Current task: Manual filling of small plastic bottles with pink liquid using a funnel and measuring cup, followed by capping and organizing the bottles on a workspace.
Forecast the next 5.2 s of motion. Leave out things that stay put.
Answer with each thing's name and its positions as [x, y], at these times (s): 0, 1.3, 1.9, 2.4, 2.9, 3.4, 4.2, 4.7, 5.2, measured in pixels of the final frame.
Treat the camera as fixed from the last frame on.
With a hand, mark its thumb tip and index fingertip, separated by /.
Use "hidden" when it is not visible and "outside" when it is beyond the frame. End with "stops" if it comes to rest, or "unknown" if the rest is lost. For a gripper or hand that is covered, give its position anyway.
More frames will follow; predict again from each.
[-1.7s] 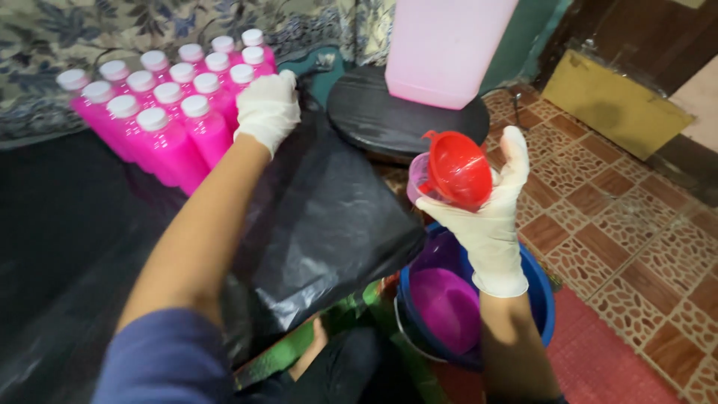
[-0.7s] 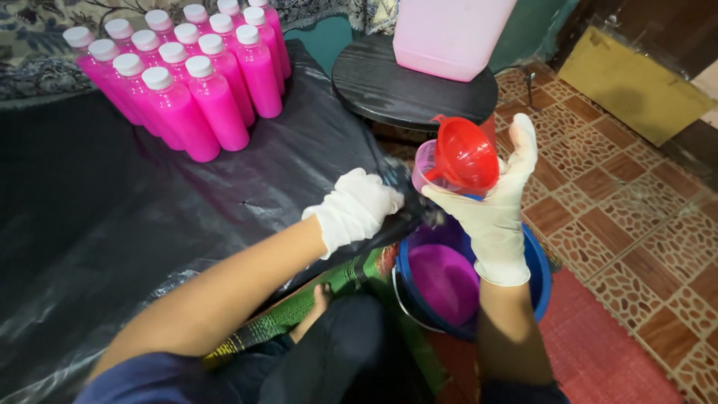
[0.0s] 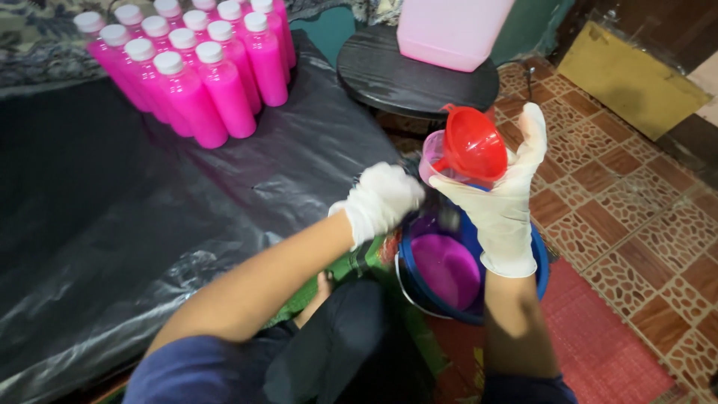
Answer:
red plastic funnel: [472, 145] [382, 58] [294, 92] [298, 65] [302, 69] [315, 46] [331, 95] [334, 95] [388, 53]
small clear measuring cup: [435, 158] [389, 91] [317, 110] [336, 118] [336, 118] [336, 118] [336, 118] [334, 115] [376, 80]
dark floral cloth: [435, 211] [323, 232] [305, 221] [283, 156] [277, 161] [278, 169] [292, 167] [292, 167] [306, 164]
left hand: [410, 185]/[410, 193] [296, 240]/[309, 236] [282, 187]/[293, 178] [266, 165]/[274, 154] [254, 170]/[265, 159] [247, 183]/[262, 169] [272, 175]/[280, 170] [273, 174]/[280, 168] [285, 170]/[291, 161]
right hand: [435, 180]/[530, 113] [381, 99]/[442, 37] [308, 68]/[324, 19] [331, 57]/[331, 44] [318, 83]/[304, 72] [339, 63]/[336, 56] [325, 132]/[343, 104] [316, 120]/[340, 97] [365, 78]/[397, 53]

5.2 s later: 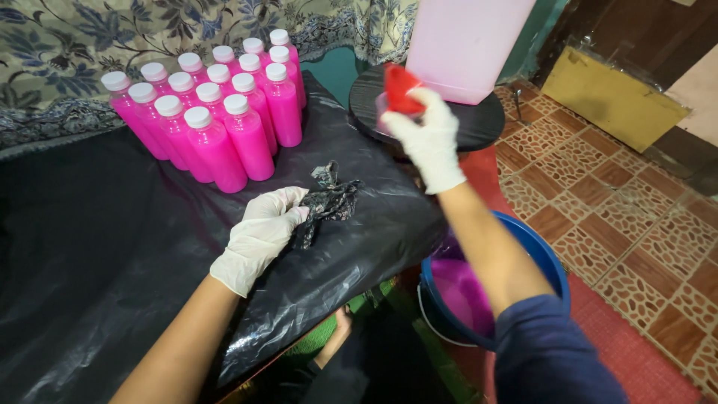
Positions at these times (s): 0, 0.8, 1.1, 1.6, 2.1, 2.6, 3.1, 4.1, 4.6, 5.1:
red plastic funnel: [402, 90] [437, 77] stops
small clear measuring cup: [390, 116] [428, 100] stops
dark floral cloth: [326, 202] [330, 191] [305, 187] [301, 216] [314, 62] [192, 116] [226, 69] [257, 36] [246, 18] [189, 35]
left hand: [307, 210]/[311, 200] [303, 208]/[311, 189] [301, 204]/[299, 185] [295, 228]/[291, 214] [212, 160]/[176, 123] [230, 164]/[179, 128] [231, 167]/[184, 130] stops
right hand: [380, 114]/[409, 88] [460, 96]/[497, 68] [362, 183]/[353, 150] [298, 241]/[294, 204] [271, 86]/[294, 39] [207, 130]/[171, 114] [240, 76]/[199, 42] [283, 46]/[256, 25] [275, 12]/[266, 5] [214, 31]/[190, 26]

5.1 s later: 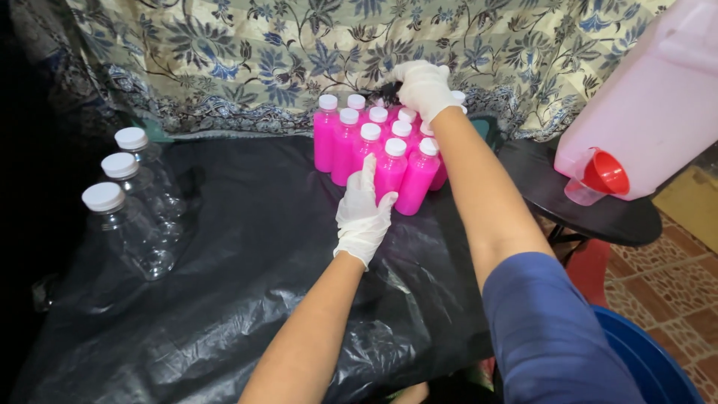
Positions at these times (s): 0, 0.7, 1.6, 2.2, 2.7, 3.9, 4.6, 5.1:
dark floral cloth: [386, 91] [329, 96] [358, 114] [415, 143] [394, 114] [453, 103] [523, 203] [508, 257]
left hand: [392, 199]/[371, 159] [390, 198]/[372, 158] [390, 197]/[369, 160] [392, 197]/[370, 160] [389, 196]/[369, 159] [388, 196]/[367, 158] [484, 242]/[468, 188] [482, 225]/[473, 220]
right hand: [409, 93]/[389, 84] [358, 98]/[347, 92] [383, 111]/[365, 105] [442, 147]/[422, 137] [412, 113]/[403, 104] [466, 111]/[451, 100] [529, 201]/[536, 187] [499, 294]/[519, 267]

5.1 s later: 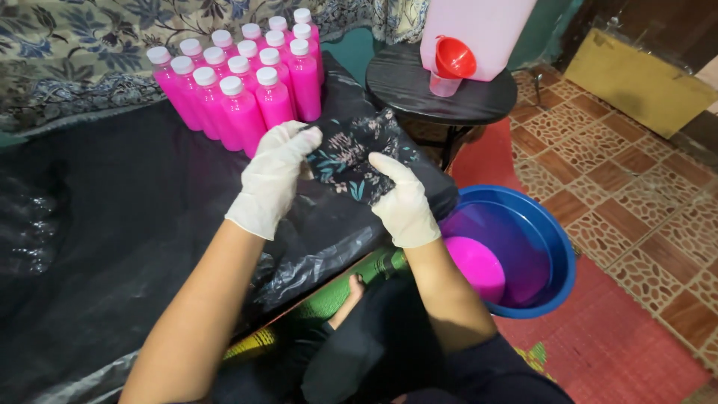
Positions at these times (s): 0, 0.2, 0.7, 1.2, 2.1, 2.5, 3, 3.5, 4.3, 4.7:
dark floral cloth: [357, 155] [355, 157] [352, 144] [368, 166] [341, 173] [383, 136] [349, 148] [351, 147] [331, 167] [409, 165]
left hand: [318, 131]/[314, 130] [311, 138]/[310, 144] [300, 141]/[291, 146] [341, 173]/[324, 164] [330, 158]/[324, 155] [334, 109]/[324, 106] [326, 105]/[336, 114] [317, 107]/[326, 116] [337, 103]/[351, 91] [417, 120]/[431, 95]
right hand: [361, 192]/[374, 162] [374, 204]/[375, 166] [375, 195]/[384, 154] [405, 163]/[401, 156] [367, 169]/[374, 142] [390, 127]/[405, 111] [385, 165]/[394, 140] [389, 152]/[400, 135] [325, 245]/[327, 233] [419, 150]/[398, 135]

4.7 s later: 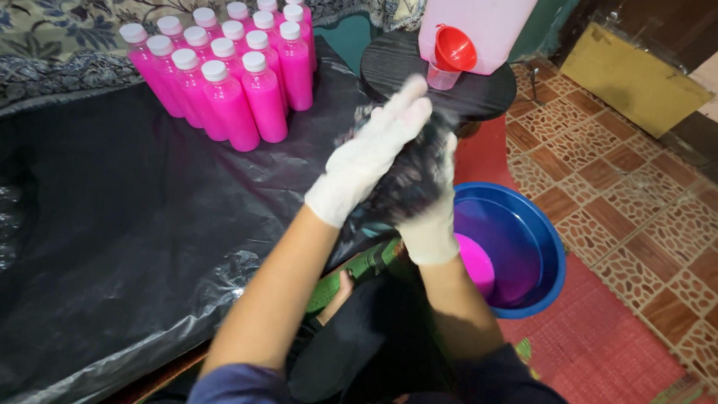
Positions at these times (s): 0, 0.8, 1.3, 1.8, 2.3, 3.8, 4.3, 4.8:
red plastic funnel: [454, 50] [454, 50] [454, 50] [454, 50] [454, 50] [369, 100] [371, 102] [375, 99]
small clear measuring cup: [443, 75] [443, 75] [443, 75] [443, 75] [443, 75] [364, 124] [366, 129] [370, 127]
dark floral cloth: [406, 166] [361, 149] [388, 158] [374, 148] [394, 143] [382, 152] stops
left hand: [417, 120]/[433, 93] [329, 113]/[312, 110] [371, 175]/[392, 140] [360, 135]/[355, 125] [394, 137]/[376, 92] [379, 127]/[337, 72] [383, 140]/[365, 115] [389, 138]/[351, 91]
right hand: [418, 152]/[395, 133] [439, 118]/[390, 123] [404, 131]/[398, 121] [421, 111]/[401, 113] [468, 78]/[522, 46] [430, 86]/[409, 87] [418, 93]/[404, 95] [434, 95]/[409, 103]

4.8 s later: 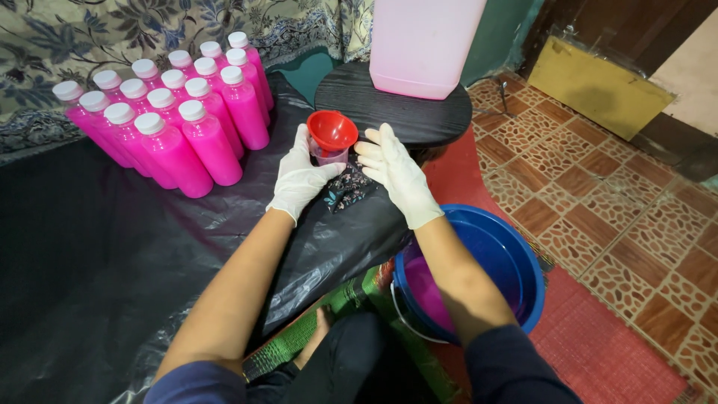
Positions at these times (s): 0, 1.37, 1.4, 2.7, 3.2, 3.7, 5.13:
left hand: [349, 168]/[308, 124] [326, 175]/[268, 117] [323, 176]/[265, 118] [154, 232]/[168, 235] [149, 234]/[163, 238] [141, 229]/[150, 233] [125, 234]/[136, 223]
right hand: [388, 124]/[369, 130] [428, 127]/[405, 127] [429, 127]/[406, 127] [212, 174]/[139, 165] [214, 183]/[130, 177] [196, 205]/[105, 211] [49, 276]/outside

